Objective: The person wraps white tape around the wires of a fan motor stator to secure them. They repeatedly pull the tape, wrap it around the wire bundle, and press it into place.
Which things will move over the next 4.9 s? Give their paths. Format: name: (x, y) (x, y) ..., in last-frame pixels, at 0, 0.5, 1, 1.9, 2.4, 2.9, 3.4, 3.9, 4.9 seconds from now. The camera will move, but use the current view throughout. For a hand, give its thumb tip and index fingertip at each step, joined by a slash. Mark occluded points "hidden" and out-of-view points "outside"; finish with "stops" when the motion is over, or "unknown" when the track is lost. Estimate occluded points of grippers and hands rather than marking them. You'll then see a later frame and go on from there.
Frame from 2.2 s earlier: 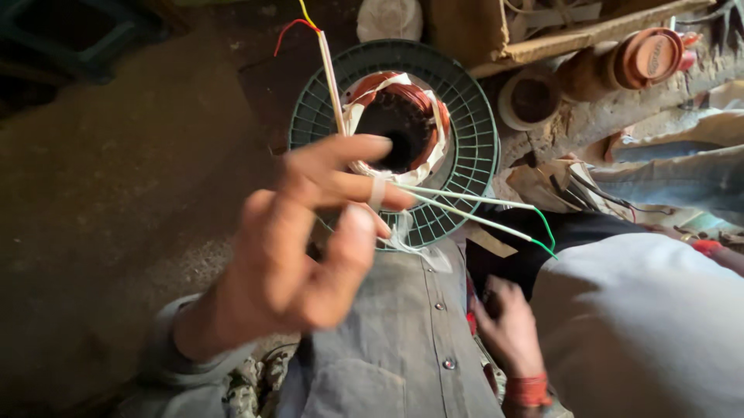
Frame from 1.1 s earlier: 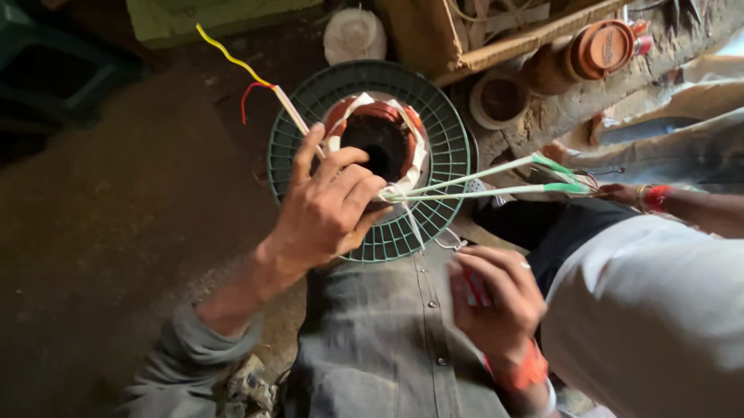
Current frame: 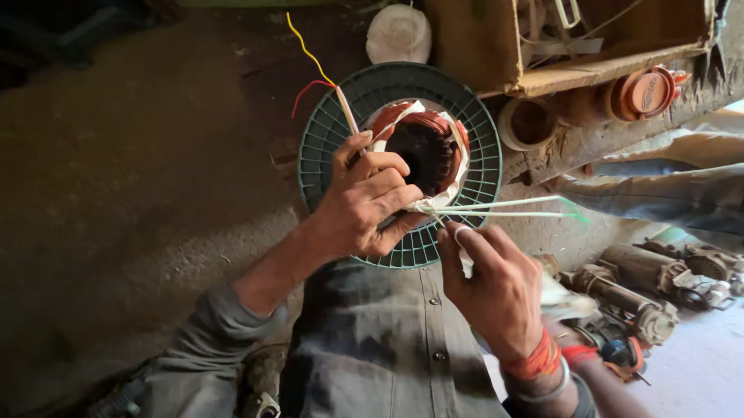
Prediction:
fan motor stator with copper windings and lead wires: (416, 156) (415, 156) (406, 157) (416, 152) (408, 150) (409, 141) (430, 158) stops
white binding tape strip: (441, 223) (449, 220) (445, 224) (455, 211) (465, 183) (473, 248) (482, 296) (490, 288) (423, 237)
left hand: (427, 219)/(420, 199) (426, 217)/(419, 198) (427, 223)/(412, 201) (430, 221)/(414, 188) (418, 212)/(408, 194) (449, 245)/(444, 186) (448, 318)/(430, 309) (463, 306)/(460, 290) (434, 281)/(427, 287)
right hand: (441, 242)/(449, 236) (464, 209)/(485, 231) (445, 229)/(482, 249) (472, 211)/(464, 220) (459, 191)/(461, 201) (532, 271)/(533, 271) (608, 269)/(607, 270) (593, 287)/(587, 276) (668, 193)/(630, 198)

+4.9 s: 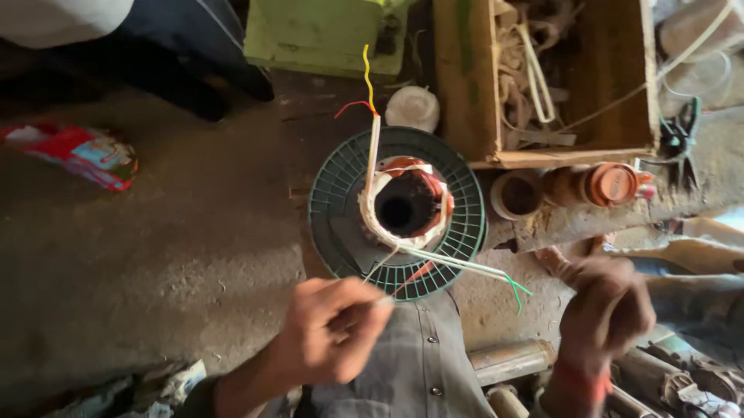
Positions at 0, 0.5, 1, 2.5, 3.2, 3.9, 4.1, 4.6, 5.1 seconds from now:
fan motor stator with copper windings and lead wires: (406, 203) (406, 203) (393, 201) (402, 195) (415, 189) stops
white binding tape strip: (381, 264) (405, 292) (372, 255) (387, 233) (387, 261) (432, 312) (458, 304) (434, 291) (433, 282)
copper wire lacing needle: (415, 276) (518, 298) (465, 259) hidden hidden (470, 403) hidden hidden hidden
left hand: (385, 305)/(378, 310) (416, 275)/(366, 206) (396, 258)/(371, 227) (397, 265)/(397, 259) (389, 311)/(375, 303) (431, 379)/(445, 377) (466, 374)/(469, 376) (466, 377)/(461, 368) (374, 251)/(406, 213)
right hand: (606, 255)/(577, 257) (506, 227)/(508, 228) (446, 211)/(445, 211) (406, 222)/(399, 204) (665, 379)/(657, 359) (479, 357)/(459, 330) (493, 361)/(476, 348) (467, 372)/(465, 341) (472, 367)/(478, 364)

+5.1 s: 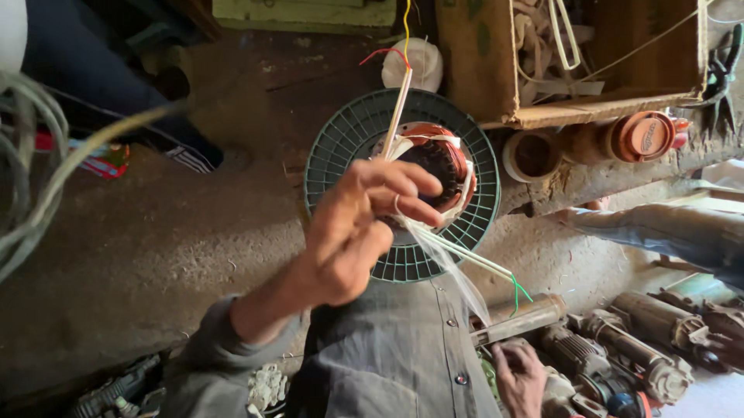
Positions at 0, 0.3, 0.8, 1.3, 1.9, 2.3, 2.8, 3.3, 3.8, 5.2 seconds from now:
fan motor stator with copper windings and lead wires: (428, 166) (428, 166) (428, 166) (440, 178) (420, 182) (426, 173) stops
white binding tape strip: (448, 265) (433, 261) (457, 240) (464, 243) (470, 286) (489, 308) (491, 319) (479, 300) (445, 256) (447, 279)
left hand: (385, 241)/(417, 199) (407, 238)/(448, 228) (418, 216)/(451, 209) (430, 225)/(446, 210) (414, 241)/(408, 219) (444, 258)/(468, 227) (446, 299)/(449, 287) (439, 285)/(430, 277) (435, 300)/(430, 284) (443, 290)/(444, 276)
right hand: (492, 346)/(497, 342) (473, 351)/(480, 332) (473, 293)/(485, 274) (458, 258)/(458, 265) (506, 349)/(505, 354) (529, 402)/(530, 404) (549, 375)/(536, 377) (545, 330)/(531, 342) (467, 301)/(481, 279) (467, 284)/(469, 274)

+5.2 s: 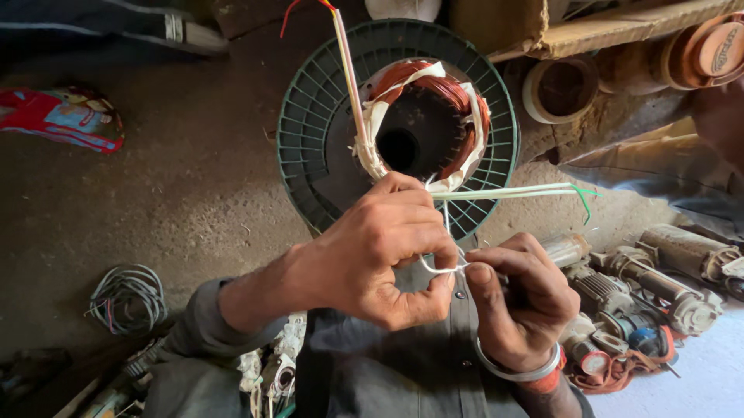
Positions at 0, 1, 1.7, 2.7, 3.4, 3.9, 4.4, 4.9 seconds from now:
white binding tape strip: (448, 265) (480, 258) (554, 262) (526, 261) (526, 265) (499, 253) (472, 260) (589, 321)
left hand: (440, 281)/(441, 267) (460, 264)/(459, 252) (542, 268)/(542, 252) (514, 250)/(517, 238) (509, 278)/(536, 264) (495, 218)/(489, 203) (495, 211)/(489, 192) (499, 312)/(492, 257)
right hand: (474, 265)/(476, 253) (500, 285)/(508, 278) (570, 276)/(550, 268) (548, 272)/(523, 267) (530, 266)/(511, 262) (529, 265)/(513, 260) (485, 275)/(482, 271) outside/(702, 402)

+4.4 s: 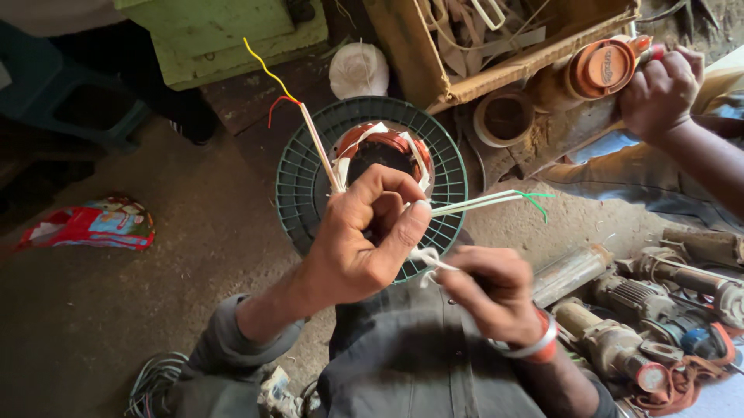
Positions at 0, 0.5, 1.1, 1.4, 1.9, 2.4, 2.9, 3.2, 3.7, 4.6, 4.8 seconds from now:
fan motor stator with copper windings and lead wires: (381, 168) (381, 168) (381, 168) (370, 183) (367, 177) (365, 174) (369, 172) (369, 176) stops
white binding tape strip: (427, 260) (530, 289) (472, 284) (418, 248) (413, 237) (414, 248) (413, 224) (404, 225) (439, 225) (422, 229) (422, 223)
left hand: (423, 212)/(416, 200) (437, 287)/(431, 249) (397, 245)/(378, 213) (396, 240)/(382, 217) (392, 238)/(379, 216) (401, 231)/(376, 210) (397, 224)/(380, 205) (399, 230)/(384, 213) (402, 233)/(385, 226) (396, 229)/(380, 228) (399, 233)/(380, 228)
right hand: (450, 276)/(448, 273) (698, 364)/(676, 353) (549, 328)/(582, 312) (454, 267)/(470, 261) (403, 251)/(430, 263) (455, 296)/(463, 299) (416, 239)/(419, 235) (412, 218)/(410, 219) (456, 229)/(466, 237) (438, 234)/(489, 260) (437, 226)/(481, 245)

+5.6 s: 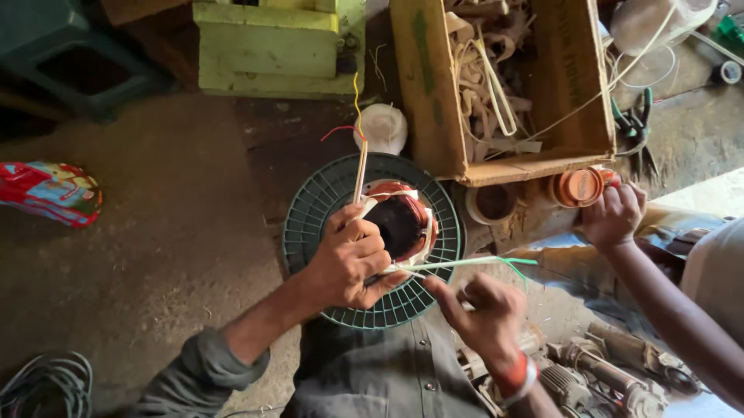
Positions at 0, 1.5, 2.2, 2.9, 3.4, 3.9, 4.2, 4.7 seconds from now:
fan motor stator with copper windings and lead wires: (393, 225) (402, 216) (407, 208) (407, 208) (407, 208) (407, 208) (400, 219) (404, 241)
white binding tape strip: (415, 275) (504, 332) (439, 334) (340, 299) (373, 280) (402, 296) (399, 296) (388, 310)
copper wire lacing needle: hidden hidden hidden (415, 355) (415, 296) (453, 299) (479, 300) hidden
left hand: (405, 277)/(380, 269) (403, 278)/(408, 237) (414, 348)/(409, 323) (404, 354)/(391, 361) (386, 330)/(381, 331) (416, 289)/(383, 240) (383, 236)/(351, 206) (392, 271)/(362, 226)
right hand: (429, 283)/(468, 311) (587, 203)/(593, 213) (589, 195)/(595, 206) (436, 354)/(435, 343) (579, 303)/(550, 303) (505, 256)/(508, 260) (473, 249)/(478, 247) (450, 272)/(446, 267)

